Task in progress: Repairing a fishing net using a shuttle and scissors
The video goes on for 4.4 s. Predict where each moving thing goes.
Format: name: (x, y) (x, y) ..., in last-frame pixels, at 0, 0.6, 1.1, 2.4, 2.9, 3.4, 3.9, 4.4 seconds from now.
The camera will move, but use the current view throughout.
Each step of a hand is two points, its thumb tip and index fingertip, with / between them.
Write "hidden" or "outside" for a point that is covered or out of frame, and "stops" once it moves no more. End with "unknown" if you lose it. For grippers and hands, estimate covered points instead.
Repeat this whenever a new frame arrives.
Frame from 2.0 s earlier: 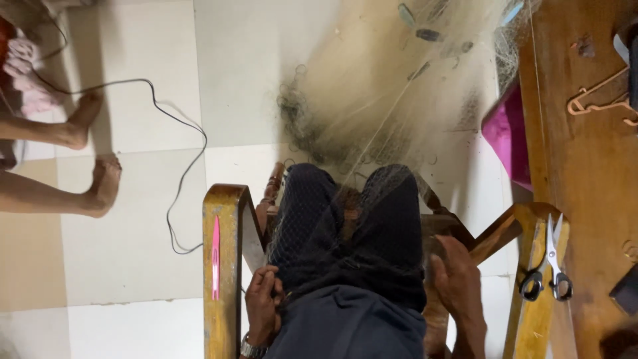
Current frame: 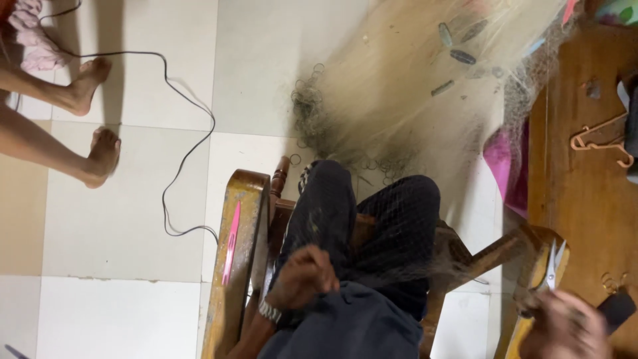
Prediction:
left hand: (322, 269)/(322, 267) (332, 279)/(335, 284) (329, 277)/(331, 281) (339, 227)/(348, 219) (315, 212)/(317, 205) (364, 302)/(367, 308) (315, 224)/(343, 225) (295, 170)/(300, 156)
right hand: (532, 280)/(534, 278) (418, 274)/(437, 264) (431, 222)/(428, 217) (419, 355)/(409, 334) (485, 315)/(483, 311) (331, 257)/(333, 246) (370, 326)/(347, 310) (494, 334)/(465, 316)

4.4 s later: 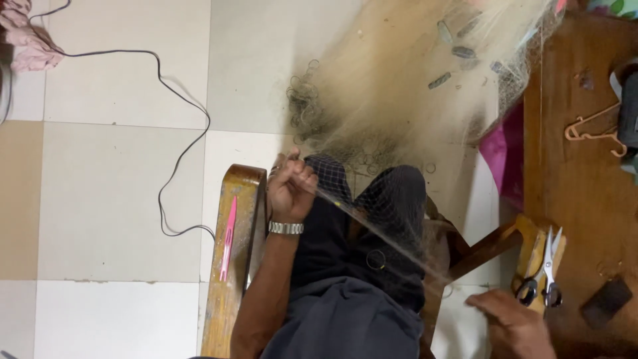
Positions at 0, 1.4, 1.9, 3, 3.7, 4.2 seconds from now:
left hand: (292, 165)/(297, 150) (342, 241)/(350, 245) (330, 208)/(334, 209) (289, 225)/(292, 225) (292, 238)/(296, 237) (295, 241)/(304, 246)
right hand: (496, 322)/(466, 304) (353, 272)/(361, 238) (427, 313)/(417, 304) (433, 299)/(428, 295) (435, 300)/(432, 292) (443, 288)/(440, 288)

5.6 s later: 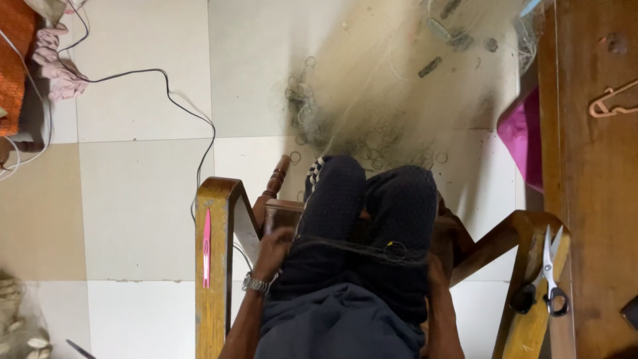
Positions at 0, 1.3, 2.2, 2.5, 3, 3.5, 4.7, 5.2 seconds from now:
translucent fishing net: (394, 105) (383, 114) (390, 134) (388, 145) (374, 149) (372, 147) (367, 139) (358, 136)
left hand: (289, 244)/(294, 227) (271, 252)/(278, 251) (342, 244)/(341, 233) (338, 257)/(340, 254) (335, 259)/(336, 258) (334, 254)/(335, 256) (338, 261)/(343, 251) (338, 260)/(343, 251)
right hand: (426, 254)/(424, 248) (430, 260)/(431, 252) (360, 275)/(354, 268) (359, 288)/(356, 284) (359, 268)/(355, 261) (355, 263)/(352, 254) (383, 181)/(398, 154) (373, 181)/(374, 177)

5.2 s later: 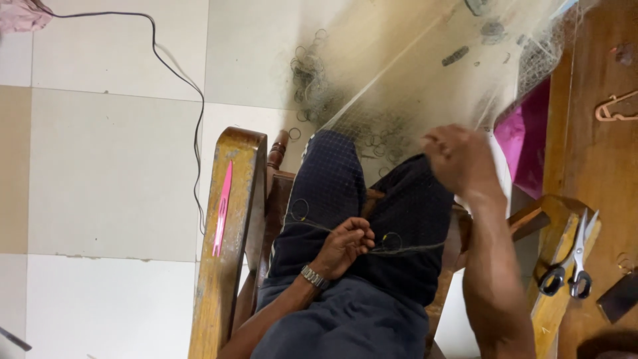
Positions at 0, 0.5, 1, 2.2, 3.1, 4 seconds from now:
translucent fishing net: (409, 95) (407, 74) (423, 77) (421, 90) (423, 107) (414, 111)
left hand: (363, 233)/(367, 224) (365, 224)/(369, 219) (370, 216)/(373, 215) (361, 227)/(365, 218) stops
right hand: (426, 143)/(426, 139) (432, 31)/outside outside/(637, 71) (385, 240)/(381, 230) (626, 316)/(592, 286) (595, 308)/(586, 274)

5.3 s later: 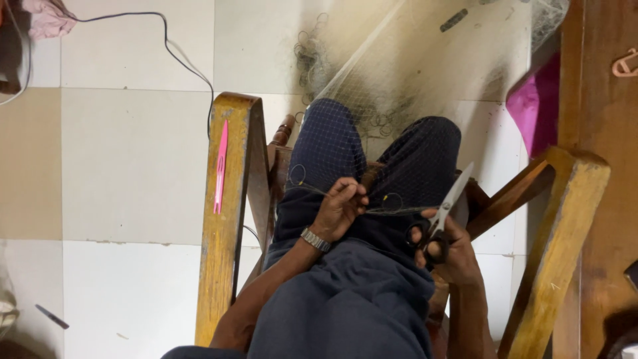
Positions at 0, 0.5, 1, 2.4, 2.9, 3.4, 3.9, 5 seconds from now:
black-handled scissors: (441, 216) (401, 216) (377, 206) (389, 201) (386, 213) (380, 200) (377, 196) (432, 217)
right hand: (427, 248)/(427, 211) (395, 247)/(399, 212) (383, 237)/(384, 204) (405, 223)/(395, 199) (401, 245)/(399, 215) (396, 230)/(394, 201) (394, 224)/(392, 200) (422, 242)/(419, 223)

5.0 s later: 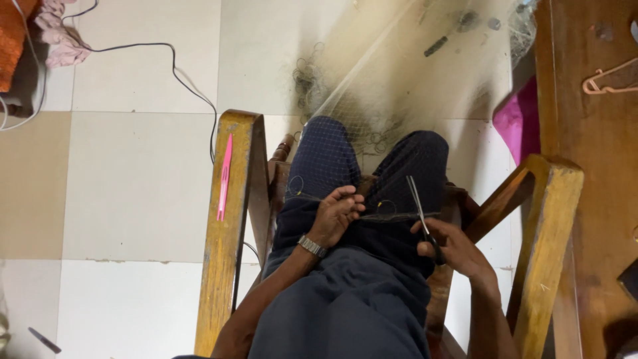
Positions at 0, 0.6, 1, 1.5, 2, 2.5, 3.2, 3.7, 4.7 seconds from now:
black-handled scissors: (423, 222) (403, 229) (397, 231) (390, 226) (395, 221) (386, 217) (383, 211) (386, 210) (587, 222)
left hand: (353, 202)/(353, 190) (364, 202)/(360, 189) (364, 200)/(358, 187) (363, 199)/(359, 185) (364, 196)/(359, 183) stops
right hand: (414, 245)/(411, 228) (399, 252)/(392, 243) (395, 258)/(391, 245) (386, 256)/(390, 239) (402, 254)/(403, 224) (392, 248)/(397, 221) (390, 240)/(395, 218) (399, 234)/(399, 216) (558, 230)/(588, 219)

